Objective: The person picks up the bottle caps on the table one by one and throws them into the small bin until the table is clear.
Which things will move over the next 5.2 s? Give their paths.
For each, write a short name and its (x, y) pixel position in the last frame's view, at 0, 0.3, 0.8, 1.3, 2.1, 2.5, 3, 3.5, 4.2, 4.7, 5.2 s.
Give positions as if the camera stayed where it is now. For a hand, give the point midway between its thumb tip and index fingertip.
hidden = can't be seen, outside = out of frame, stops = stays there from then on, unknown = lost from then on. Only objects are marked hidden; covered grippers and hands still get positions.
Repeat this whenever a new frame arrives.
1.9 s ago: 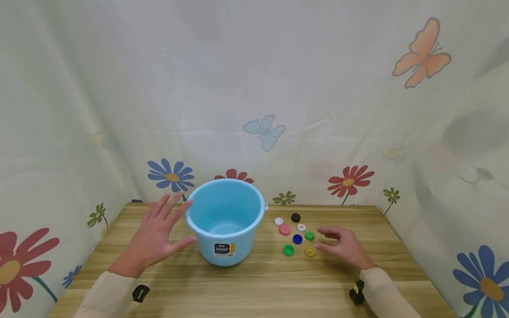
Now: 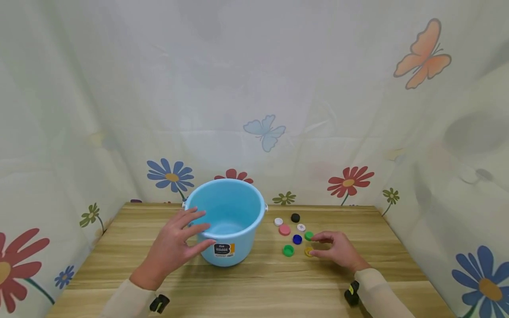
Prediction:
yellow bottle cap: (309, 251) (309, 251) (309, 251) (309, 251) (309, 251) (310, 250) (311, 246) (311, 239) (302, 226) (295, 219) (290, 212)
right hand: (304, 243) (303, 244) (303, 246) (301, 248) (301, 249) (301, 249) (303, 244) (303, 236) (296, 225) (290, 218) (284, 212)

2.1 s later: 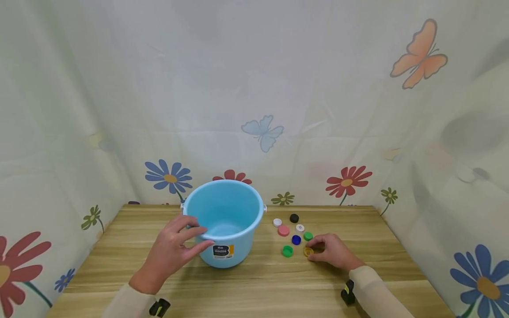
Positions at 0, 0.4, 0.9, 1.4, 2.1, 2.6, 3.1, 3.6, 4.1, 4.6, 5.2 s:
yellow bottle cap: (308, 252) (309, 251) (310, 247) (310, 239) (300, 226) (294, 219) (289, 213) (282, 206) (274, 201) (266, 198) (260, 195)
right hand: (300, 250) (300, 249) (302, 244) (302, 236) (294, 225) (288, 219) (283, 212) (277, 206) (269, 202) (260, 198) (254, 195)

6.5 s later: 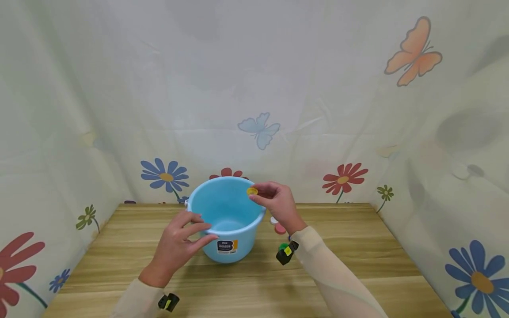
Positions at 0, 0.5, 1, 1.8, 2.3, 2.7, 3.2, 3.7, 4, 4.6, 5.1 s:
right hand: (247, 191) (245, 189) (243, 189) (252, 186) (266, 189) (277, 196) (285, 204) (294, 210) (297, 213) (301, 218) (299, 222)

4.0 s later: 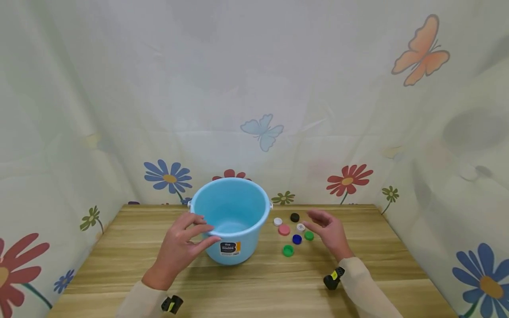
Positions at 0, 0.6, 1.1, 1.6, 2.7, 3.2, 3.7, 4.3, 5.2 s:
light green bottle cap: (309, 235) (309, 235) (309, 235) (309, 235) (308, 234) (309, 234) (310, 234) (307, 230) (298, 217)
right hand: (300, 215) (305, 220) (303, 224) (301, 229) (301, 232) (301, 233) (302, 232) (300, 228) (290, 217)

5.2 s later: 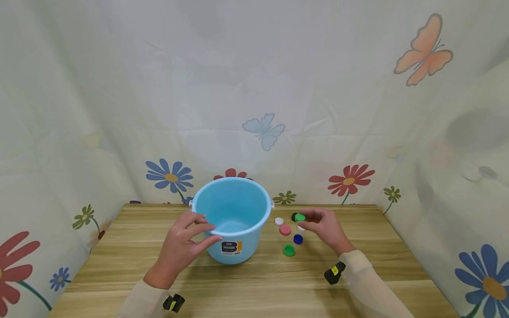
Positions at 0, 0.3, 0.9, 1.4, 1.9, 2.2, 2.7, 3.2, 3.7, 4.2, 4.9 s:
light green bottle cap: (300, 216) (296, 213) (289, 208) (278, 204) (271, 201) (268, 199) (262, 197) (257, 196) (255, 196) (254, 195) hidden
right hand: (292, 217) (288, 213) (282, 208) (272, 204) (264, 201) (261, 200) (255, 197) (251, 196) (249, 196) (248, 196) (252, 192)

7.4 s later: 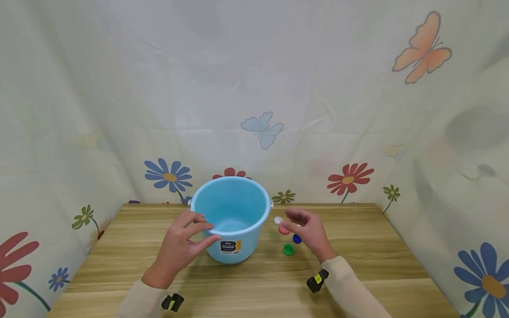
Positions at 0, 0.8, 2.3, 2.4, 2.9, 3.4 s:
right hand: (278, 215) (279, 227) (279, 240) (279, 240) (279, 243) (279, 245)

